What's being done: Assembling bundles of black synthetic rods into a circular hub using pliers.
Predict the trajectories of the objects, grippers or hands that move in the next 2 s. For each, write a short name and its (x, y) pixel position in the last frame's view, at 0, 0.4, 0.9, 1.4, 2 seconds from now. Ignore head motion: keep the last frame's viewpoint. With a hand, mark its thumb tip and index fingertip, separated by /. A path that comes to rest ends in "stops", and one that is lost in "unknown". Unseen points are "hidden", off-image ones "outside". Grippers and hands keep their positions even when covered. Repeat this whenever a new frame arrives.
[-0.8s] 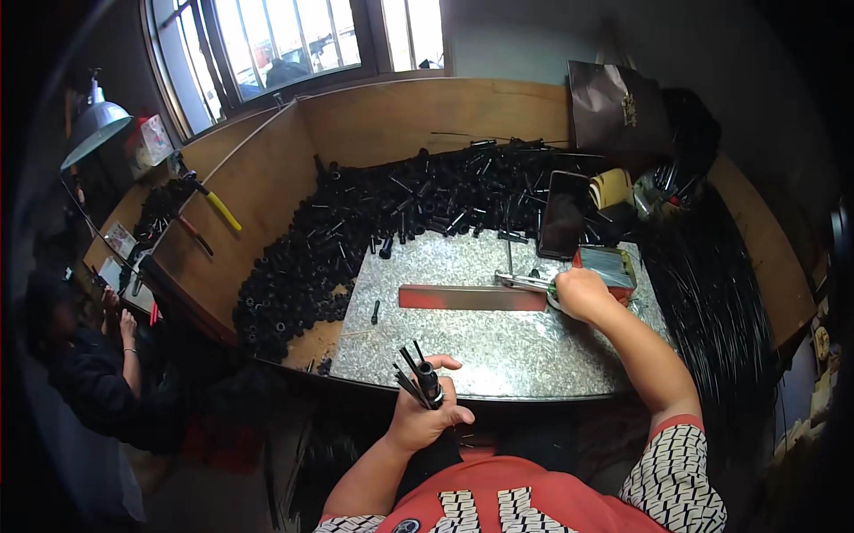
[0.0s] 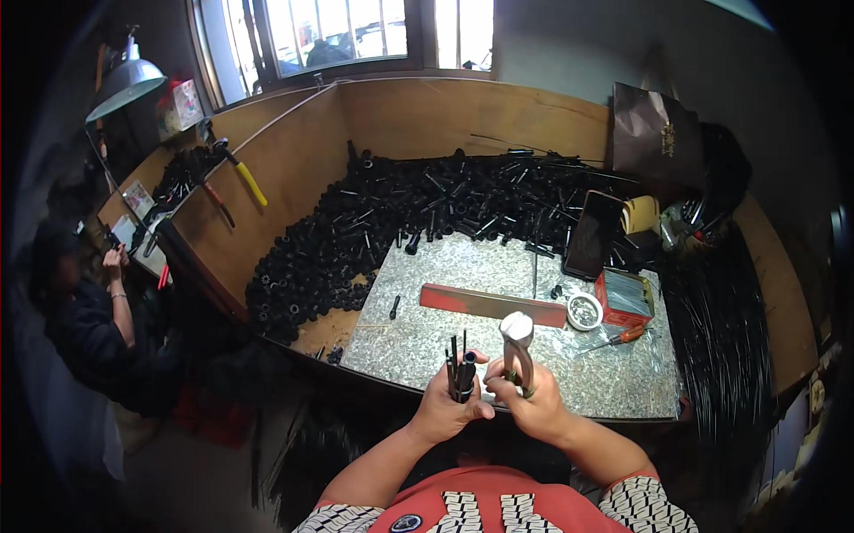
metal end-cutting pliers: (518, 349) (510, 357) (492, 363) (495, 373) (495, 375)
black hub with rods: (460, 372) (453, 373) (450, 375) (448, 378) (436, 373)
left hand: (497, 408)/(482, 358) (483, 413)/(479, 366) (479, 415)/(474, 363) (478, 419)/(472, 367) (463, 414)/(459, 355)
right hand: (495, 383)/(494, 376) (475, 389)/(475, 382) (470, 390)/(467, 381) (471, 396)/(466, 386) (463, 395)/(464, 388)

